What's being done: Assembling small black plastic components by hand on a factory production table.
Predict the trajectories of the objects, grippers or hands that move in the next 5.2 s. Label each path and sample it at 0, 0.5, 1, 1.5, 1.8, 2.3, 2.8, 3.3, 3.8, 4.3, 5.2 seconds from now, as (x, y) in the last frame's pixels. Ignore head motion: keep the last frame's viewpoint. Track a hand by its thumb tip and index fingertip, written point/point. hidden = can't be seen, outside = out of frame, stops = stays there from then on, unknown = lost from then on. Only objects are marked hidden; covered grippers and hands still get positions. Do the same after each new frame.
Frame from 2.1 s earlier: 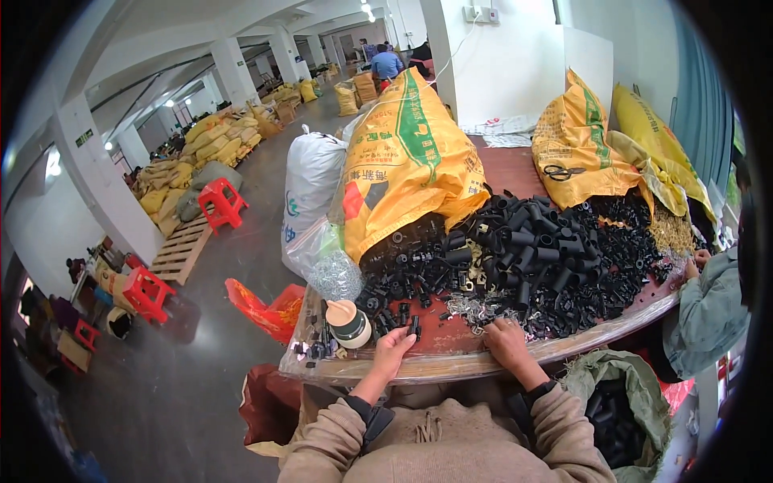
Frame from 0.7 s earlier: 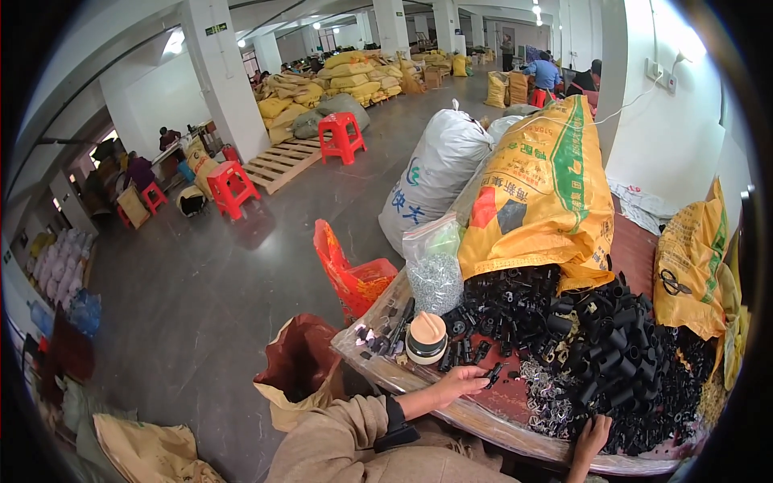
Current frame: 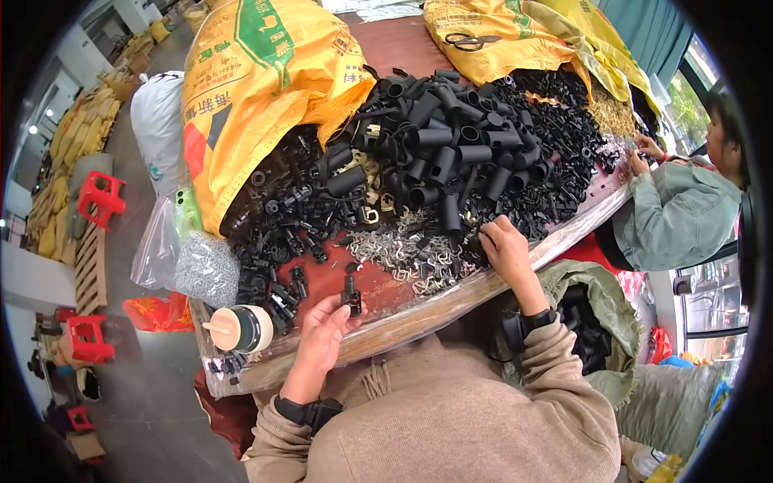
black plastic core piece: (351, 297) (333, 300) (306, 347) (313, 374) (329, 355) (329, 319) (336, 320) (340, 320) (322, 343) (281, 371) (263, 424)
brass-colored clip: hidden hidden hidden hidden hidden (332, 320) (336, 329) (341, 323) (323, 351) (287, 380) (269, 433)
left hand: (344, 309)/(352, 298) (330, 313)/(337, 302) (301, 362)/(310, 348) (304, 386)/(320, 371) (321, 370)/(331, 354) (318, 331)/(330, 319) (328, 333)/(338, 324) (329, 329)/(339, 325) (318, 354)/(327, 348) (285, 389)/(292, 374) (260, 440)/(269, 415)
right hand: (487, 236)/(486, 229) (376, 233)/(375, 222) (334, 301)/(328, 295) (335, 374)/(337, 368) (358, 352)/(362, 352) (337, 305)/(342, 314) (337, 323)/(344, 320) (340, 318)/(347, 319) (315, 319)/(319, 314) (315, 341)/(309, 331) (282, 430)/(266, 404)

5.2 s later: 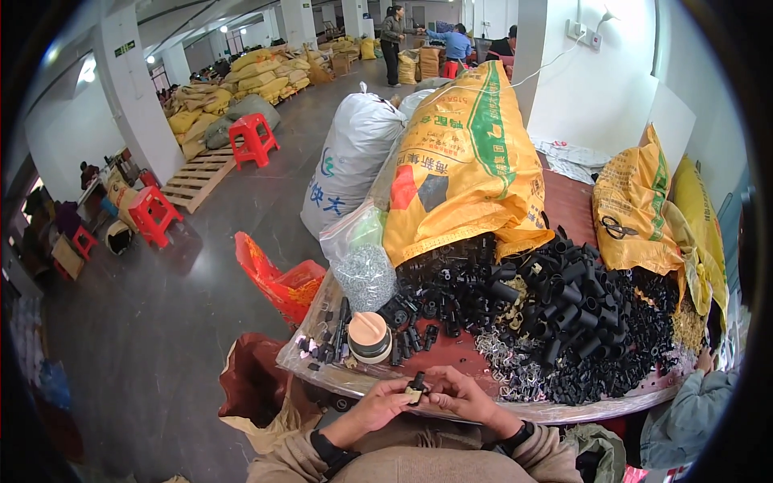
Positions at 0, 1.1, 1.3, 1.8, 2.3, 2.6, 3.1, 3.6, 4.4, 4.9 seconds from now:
black plastic core piece: (415, 386) (355, 347) (439, 355) (501, 341) (502, 348) (496, 346) (483, 346) (472, 344) (480, 340) (485, 356)
brass-colored clip: (413, 395) (356, 355) (436, 363) (499, 347) (500, 353) (494, 351) (481, 351) (469, 350) (478, 347) hidden
left hand: (404, 396)/(422, 384) (352, 353)/(356, 343) (432, 362)/(438, 355) (497, 346)/(500, 346) (498, 352)/(501, 350) (491, 350)/(494, 349) (478, 350)/(482, 350) (466, 350)/(471, 349) (476, 349)/(480, 344) (479, 358)/(485, 358)
right hand: (433, 395)/(430, 374) (471, 392)/(469, 380) (483, 382)/(481, 371) (563, 356)/(565, 351) (567, 344)/(569, 341) (564, 344)/(565, 340) (527, 327)/(527, 321) (514, 329)/(515, 323) (493, 348)/(491, 343) (488, 359)/(491, 345)

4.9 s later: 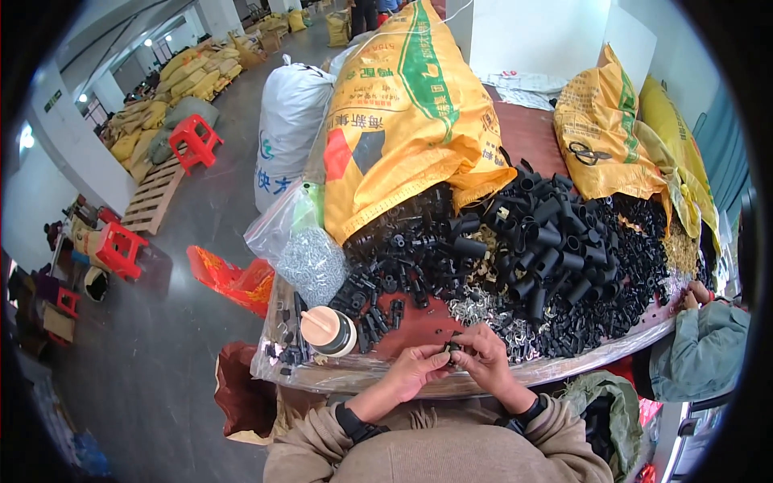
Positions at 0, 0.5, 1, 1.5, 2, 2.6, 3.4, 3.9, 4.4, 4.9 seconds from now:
black plastic core piece: (451, 351) (460, 350) (460, 353) (454, 359) (444, 351) (442, 349) (436, 348) (428, 343) (436, 364) (437, 368)
black plastic tube sleeve: (535, 304) (535, 304) (535, 304) (535, 304) (535, 306) (536, 308) (554, 302) (567, 313) (467, 362) (469, 366)
left hand: (443, 354)/(452, 350) (450, 357)/(464, 358) (447, 356)/(463, 355) (444, 358)/(457, 358) (436, 353)/(448, 351) (434, 347)/(443, 343) (425, 348)/(433, 344) (418, 342)/(427, 338) (437, 365)/(441, 358) (439, 362)/(445, 360)
right hand: (453, 356)/(455, 340) (454, 369)/(455, 350) (451, 372)/(456, 355) (451, 372)/(455, 354) (514, 317)/(521, 302) (529, 317)/(543, 297) (552, 312)/(564, 291) (556, 325)/(565, 299) (449, 383)/(450, 357) (454, 384)/(456, 359)

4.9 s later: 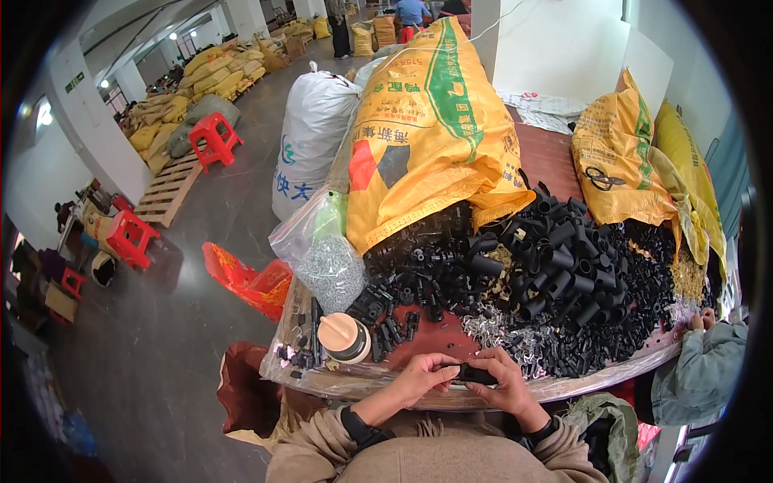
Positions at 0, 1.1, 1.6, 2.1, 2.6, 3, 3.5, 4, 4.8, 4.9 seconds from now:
black plastic core piece: (453, 372) (447, 338) (453, 337) (458, 337) (454, 335) (458, 336) hidden hidden hidden hidden
black plastic tube sleeve: (478, 376) (467, 344) (470, 344) (471, 340) (467, 340) (471, 340) (477, 345) (575, 378) hidden hidden
black plastic core piece: hidden (436, 297) (436, 297) (436, 297) (436, 297) (436, 297) (436, 297) (436, 297) (430, 335) (428, 334)
left hand: (456, 366)/(461, 365) (454, 346)/(450, 323) (457, 353)/(455, 321) (458, 347)/(459, 323) (455, 345)/(455, 322) (458, 345)/(459, 322) (464, 346)/(462, 325) (458, 336)/(449, 303) (436, 326)/(437, 316) (431, 323)/(436, 315)
right hand: (469, 387)/(473, 363) (462, 360)/(464, 328) (472, 367)/(453, 322) (468, 352)/(459, 321) (466, 351)/(458, 318) (468, 353)/(460, 321) (476, 351)/(467, 330) (573, 384)/(571, 374) (459, 323)/(456, 316) (456, 321)/(454, 315)

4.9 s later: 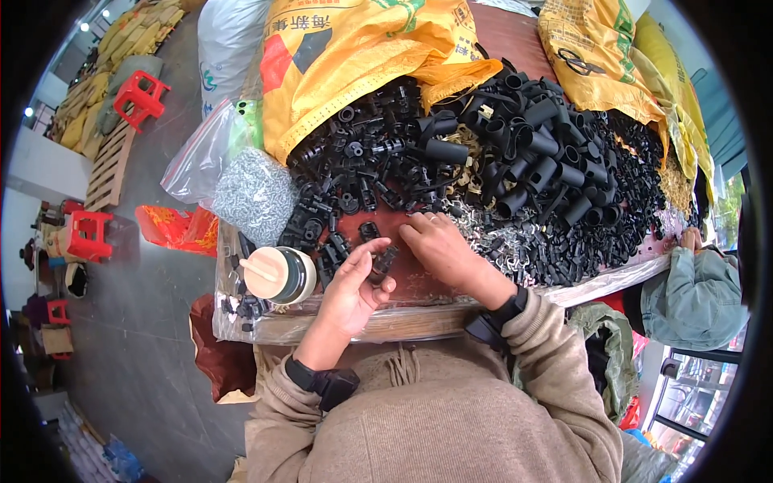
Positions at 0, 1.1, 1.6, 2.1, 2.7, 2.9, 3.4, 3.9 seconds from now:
black plastic core piece: (382, 266) (404, 278) (394, 270) (397, 276) (398, 280) (411, 282) (425, 286) (428, 282)
left hand: (378, 260)/(385, 243) (430, 278)/(428, 274) (416, 270)/(415, 273) (419, 278)/(419, 287) (418, 283)/(420, 294) (408, 280)/(426, 281) (416, 288)/(433, 294) (423, 293)/(438, 289)
right hand: (418, 245)/(413, 237) (435, 272)/(423, 262) (456, 258)/(453, 245) (451, 273)/(446, 258) (433, 305)/(431, 296) stops

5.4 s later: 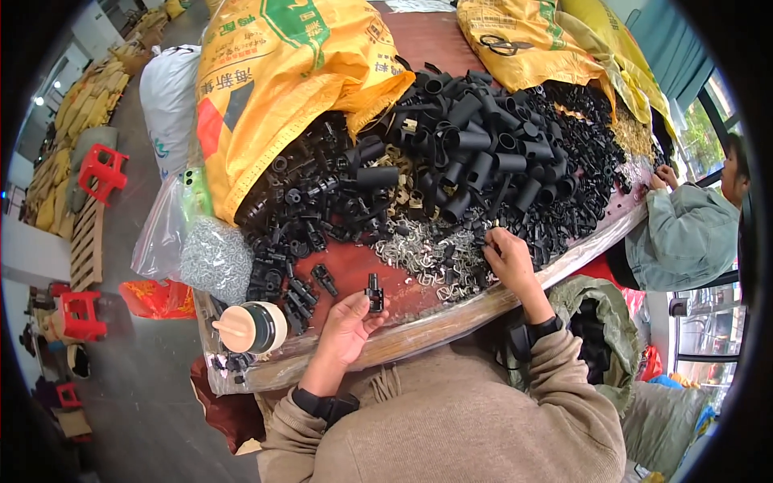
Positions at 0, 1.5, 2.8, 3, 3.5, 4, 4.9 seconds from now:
black plastic core piece: (374, 293) (363, 299) (350, 306) stops
small wire spring: hidden hidden (369, 304) (369, 306) (356, 317) (355, 321) hidden
left hand: (364, 299)/(377, 295) (353, 304)/(369, 299) (341, 316)/(354, 302) (342, 320)/(355, 304) (342, 319)/(354, 307) (345, 318)/(359, 307) (348, 320)/(357, 307)
right hand: (486, 247)/(492, 241) (463, 244)/(466, 250) (373, 308)/(379, 309) (372, 307)/(379, 309) (365, 319)/(371, 315) (366, 321)/(365, 317) (372, 235)/(373, 227)

